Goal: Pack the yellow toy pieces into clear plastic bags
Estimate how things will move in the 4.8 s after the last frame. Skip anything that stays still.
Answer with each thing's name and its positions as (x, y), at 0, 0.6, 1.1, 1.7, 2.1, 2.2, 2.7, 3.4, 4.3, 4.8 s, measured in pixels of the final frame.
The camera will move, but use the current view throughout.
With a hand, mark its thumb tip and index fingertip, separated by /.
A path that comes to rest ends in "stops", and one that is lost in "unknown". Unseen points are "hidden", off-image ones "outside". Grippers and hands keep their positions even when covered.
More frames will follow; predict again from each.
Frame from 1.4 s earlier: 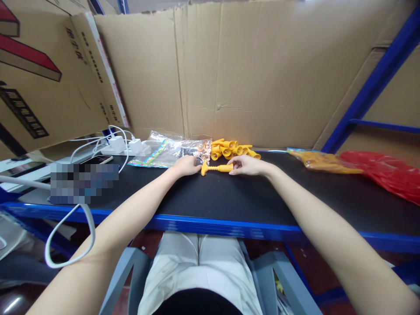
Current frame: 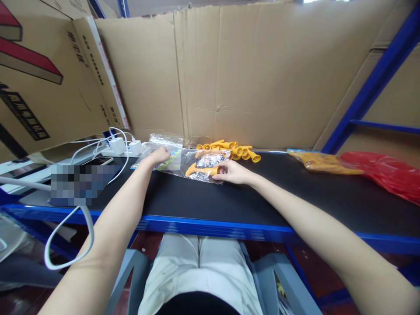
clear plastic bag with colorful header: (190, 164) (223, 167) (207, 173) (190, 166) (192, 166) (192, 166) (190, 166) (192, 169) (199, 173) (201, 175)
yellow toy piece: (201, 171) (203, 163) (194, 172) (177, 168) stops
yellow toy piece: (252, 156) (252, 156) (252, 156) (253, 154) (255, 154) (256, 154) (259, 136) (215, 159) (207, 166) (204, 167)
left hand: (169, 157)/(168, 154) (190, 157)/(195, 152) (188, 161)/(194, 156) (172, 155)/(174, 154) (172, 157)/(176, 155) (173, 157)/(176, 155) (171, 157)/(175, 155) (173, 160)/(180, 156) (182, 167)/(193, 165) (184, 154)/(186, 153)
right hand: (214, 178)/(214, 172) (217, 172)/(215, 168) (216, 177)/(209, 170) (253, 158)/(255, 155) (258, 160)/(263, 159) (258, 160)/(264, 160) (261, 141)/(265, 137) (221, 163)/(222, 156) (216, 174)/(212, 170) unknown

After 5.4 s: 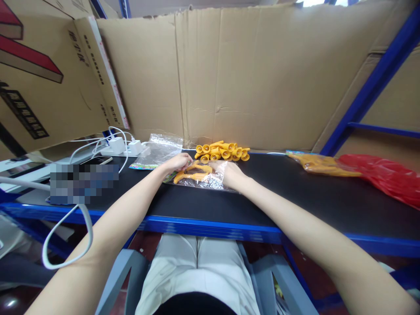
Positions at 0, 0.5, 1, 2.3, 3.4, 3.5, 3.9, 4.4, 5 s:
yellow toy piece: hidden hidden hidden (243, 155) (239, 153) (239, 153) (239, 154) (243, 145) (241, 151)
right hand: (212, 173)/(210, 170) (210, 173)/(210, 169) (210, 167)/(213, 164) (209, 172)/(209, 167) (241, 155)/(238, 147) (240, 156)/(237, 150) (236, 157)/(236, 150) (246, 147)/(244, 138) (232, 149)/(237, 136)

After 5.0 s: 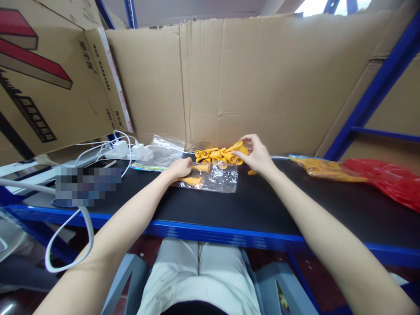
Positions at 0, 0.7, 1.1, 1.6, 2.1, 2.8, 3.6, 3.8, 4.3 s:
yellow toy piece: (243, 156) (221, 175) (228, 178) (223, 173) (223, 173) (220, 173) (212, 171) stops
left hand: (190, 167)/(191, 166) (190, 167)/(192, 167) (190, 167)/(193, 166) (194, 168)/(197, 168) (193, 171)/(197, 173) (186, 168)/(187, 168) (188, 167)/(189, 166) (189, 167)/(192, 165) (192, 168)/(194, 164)
right hand: (234, 153)/(240, 140) (227, 174)/(215, 171) (234, 182)/(236, 182) (232, 176)/(234, 178) (233, 177)/(236, 179) (224, 175)/(228, 177) (222, 173)/(224, 172) stops

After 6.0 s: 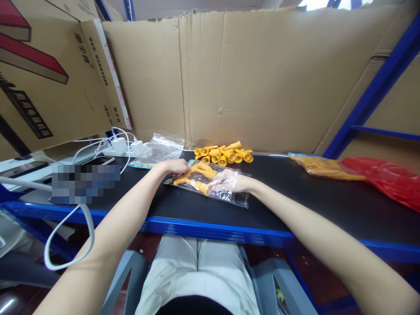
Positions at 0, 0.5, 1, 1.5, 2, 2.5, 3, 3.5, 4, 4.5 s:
clear plastic bag with colorful header: (210, 183) (209, 180) (208, 179) (207, 178) (207, 177) stops
yellow toy piece: (247, 157) (247, 157) (247, 157) (247, 157) (247, 157) (247, 154) (246, 155) (248, 148) (233, 171) (232, 172)
right hand: (213, 189)/(208, 190) (213, 182)/(207, 172) (211, 177)/(216, 174) (213, 176)/(215, 170) (213, 175)/(217, 172) (246, 156)/(245, 152) (249, 159)/(248, 157) (251, 147)/(251, 146) (232, 173)/(232, 173) (239, 178)/(240, 177)

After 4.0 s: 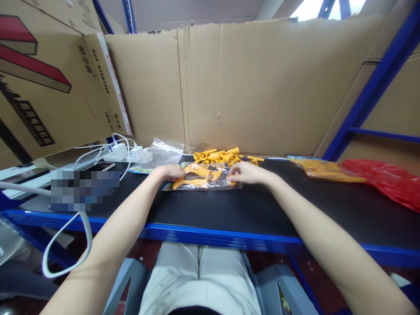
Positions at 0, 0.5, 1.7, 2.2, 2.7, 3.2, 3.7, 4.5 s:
yellow toy piece: (233, 175) (232, 176) hidden (213, 180) stops
yellow toy piece: (255, 159) (255, 159) (255, 159) (255, 159) (255, 159) (255, 159) (253, 162) (245, 168)
left hand: (185, 177)/(180, 181) (184, 179)/(180, 181) (190, 175)/(182, 181) (191, 171)/(181, 180) (192, 171)/(180, 179) (196, 169)/(181, 180) stops
right hand: (232, 177)/(232, 176) (239, 182)/(240, 181) unknown

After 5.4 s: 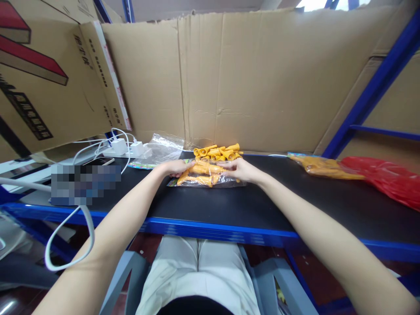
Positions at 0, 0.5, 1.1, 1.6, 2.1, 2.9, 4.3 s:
clear plastic bag with colorful header: (208, 175) (208, 176) (209, 177) (209, 177) (208, 176) (207, 175) (256, 186)
yellow toy piece: (195, 179) (195, 179) (195, 179) (195, 179) (195, 179) (192, 179) (263, 201)
yellow toy piece: (222, 171) (219, 173) (219, 175) (214, 175) (214, 175) hidden hidden
left hand: (197, 164)/(182, 175) (196, 165)/(182, 175) (209, 168)/(207, 168) (209, 172)/(208, 172) (210, 167)/(208, 168) (200, 157)/(201, 154) unknown
right hand: (222, 175)/(215, 167) (220, 174)/(216, 169) (222, 177)/(218, 173) (219, 168)/(218, 168) (218, 167)/(224, 173) (228, 174)/(227, 180) (266, 155)/(265, 155)

